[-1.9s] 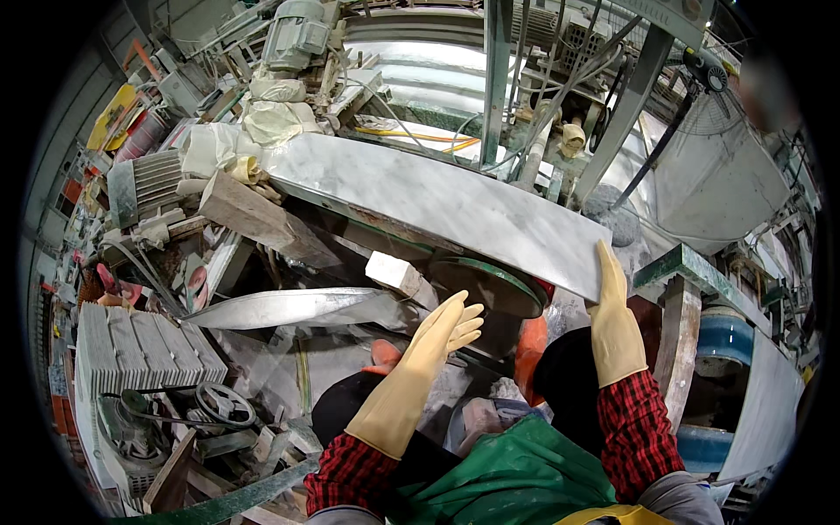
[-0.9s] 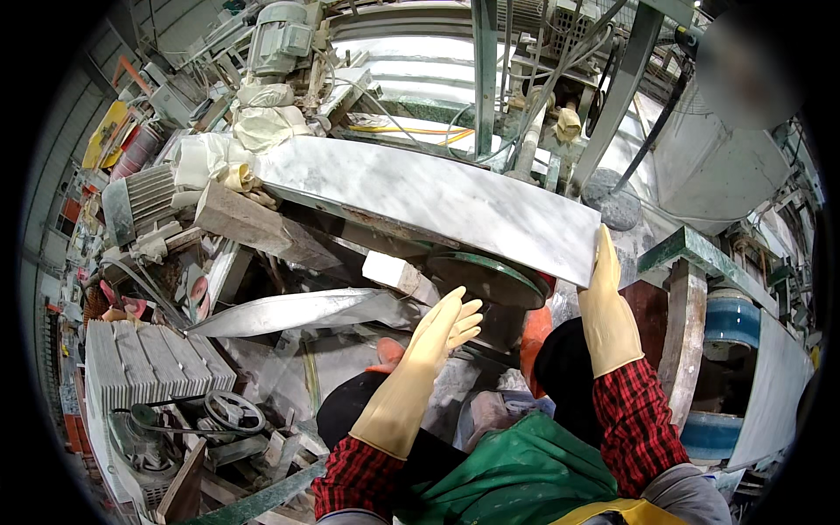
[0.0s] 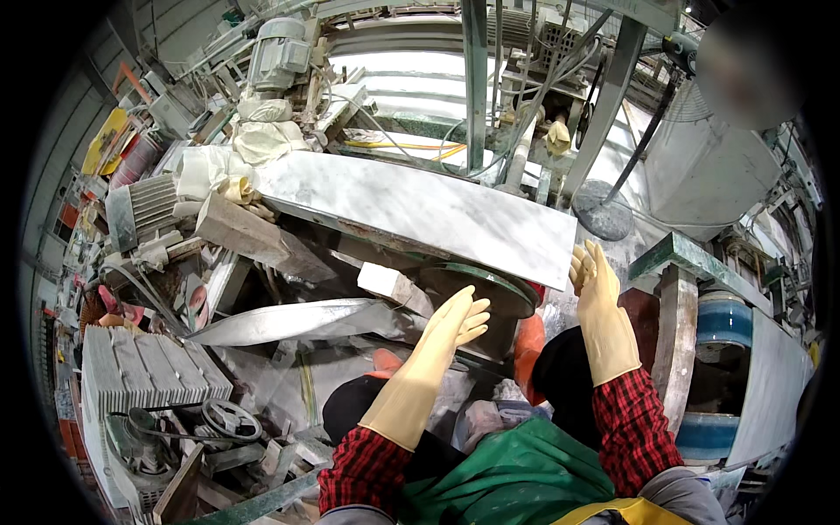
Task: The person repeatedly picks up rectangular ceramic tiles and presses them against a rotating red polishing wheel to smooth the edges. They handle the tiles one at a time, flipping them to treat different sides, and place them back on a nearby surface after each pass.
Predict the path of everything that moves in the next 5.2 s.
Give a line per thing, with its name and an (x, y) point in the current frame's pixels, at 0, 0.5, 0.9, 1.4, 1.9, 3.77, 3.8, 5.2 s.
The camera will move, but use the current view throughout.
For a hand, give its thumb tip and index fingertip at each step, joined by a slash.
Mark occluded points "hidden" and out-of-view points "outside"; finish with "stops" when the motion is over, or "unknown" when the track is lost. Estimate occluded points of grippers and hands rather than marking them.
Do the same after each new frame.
right hand: (599, 247)/(586, 242) (589, 242)/(573, 238) (584, 243)/(569, 236) (584, 243)/(571, 237) (573, 244)/(555, 237) (569, 242)/(553, 238) stops

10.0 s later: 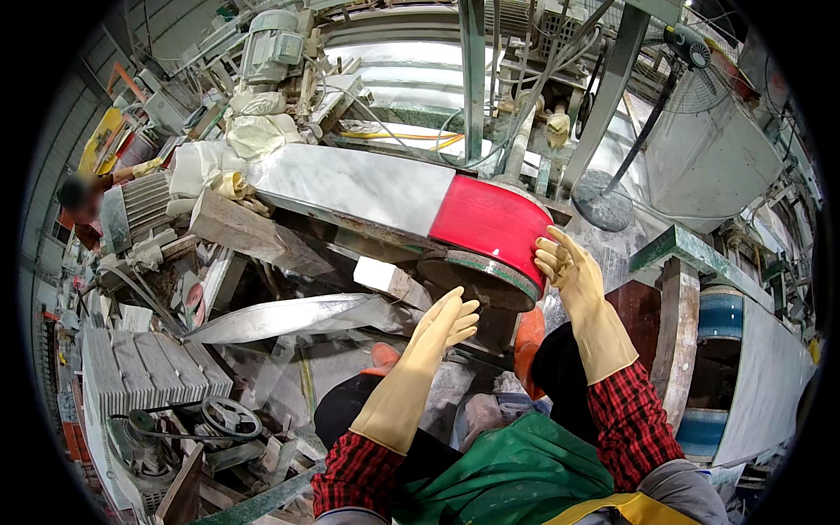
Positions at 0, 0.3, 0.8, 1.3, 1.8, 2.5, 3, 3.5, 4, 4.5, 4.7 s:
white marble-patterned rectangular tile: hidden hidden hidden hidden hidden (738, 380) (732, 373) (757, 390) (752, 384) stops
right hand: (565, 235)/(550, 230) (565, 234)/(549, 229) (565, 234)/(550, 230) (565, 235)/(550, 230) (561, 236)/(547, 230) (702, 309)/(707, 300) (734, 395)/(744, 387) (755, 414)/(761, 413) (753, 410)/(756, 406) (753, 398)/(759, 400) (752, 401)/(759, 403)

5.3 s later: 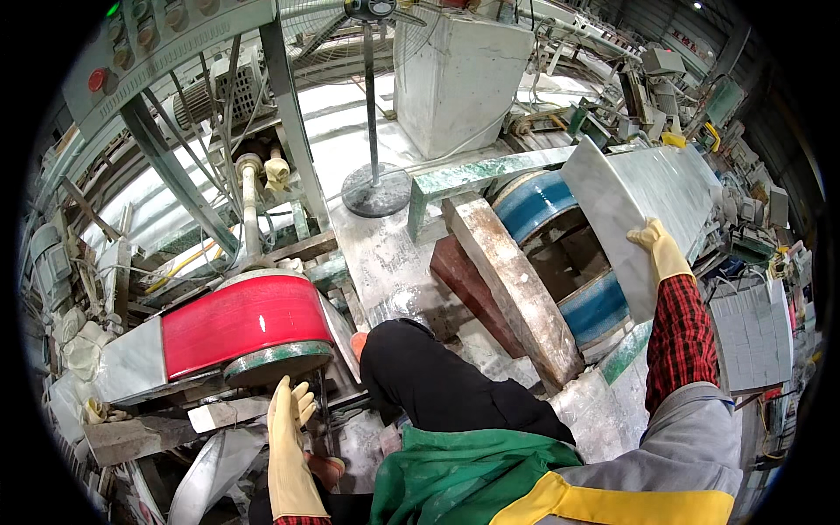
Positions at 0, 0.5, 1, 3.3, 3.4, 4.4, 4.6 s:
white marble-patterned rectangular tile: (613, 224) (615, 226) (590, 221) (217, 329) (219, 328) (190, 344) (189, 345)
left hand: (282, 386)/(287, 381) (283, 385)/(288, 379) (282, 374)/(290, 366) (240, 380)/(234, 359) (234, 387)/(245, 361) (257, 395)/(272, 386) (257, 391)/(269, 377)
right hand: (625, 232)/(637, 231) (629, 234)/(640, 231) (615, 236)/(623, 228) (333, 298)/(317, 252) (332, 303)/(308, 261) (289, 270)/(291, 259) (280, 277)/(289, 252)

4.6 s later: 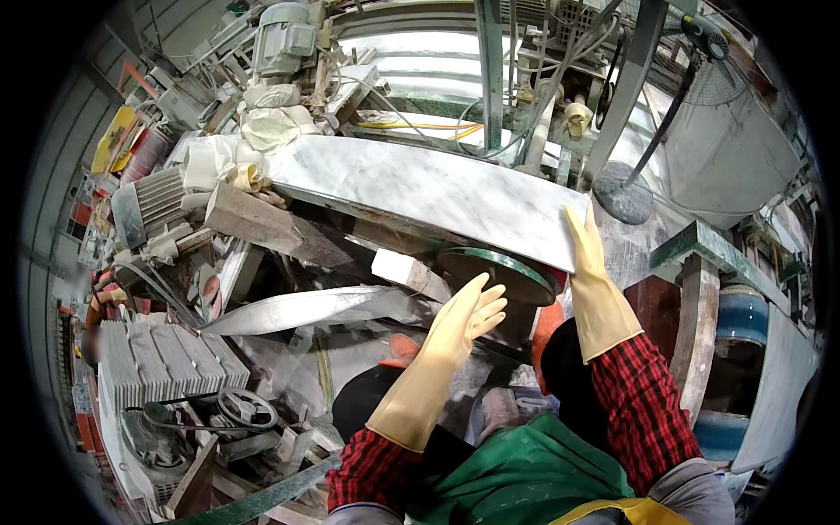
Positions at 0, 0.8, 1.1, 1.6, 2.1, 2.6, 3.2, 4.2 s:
white marble-patterned rectangular tile: (436, 194) (433, 190) (429, 177) stops
left hand: (477, 284)/(487, 279) (488, 278)/(496, 275) (488, 273)/(497, 272) (483, 258)/(492, 253) (497, 269)/(513, 279) (509, 267)/(523, 278) stops
right hand: (568, 208)/(578, 194) (549, 218)/(580, 201) (563, 213)/(585, 200) (629, 204)/(618, 199) (585, 215)/(571, 207) (587, 222)/(571, 215) (577, 228)/(559, 221) (575, 226)/(557, 221)

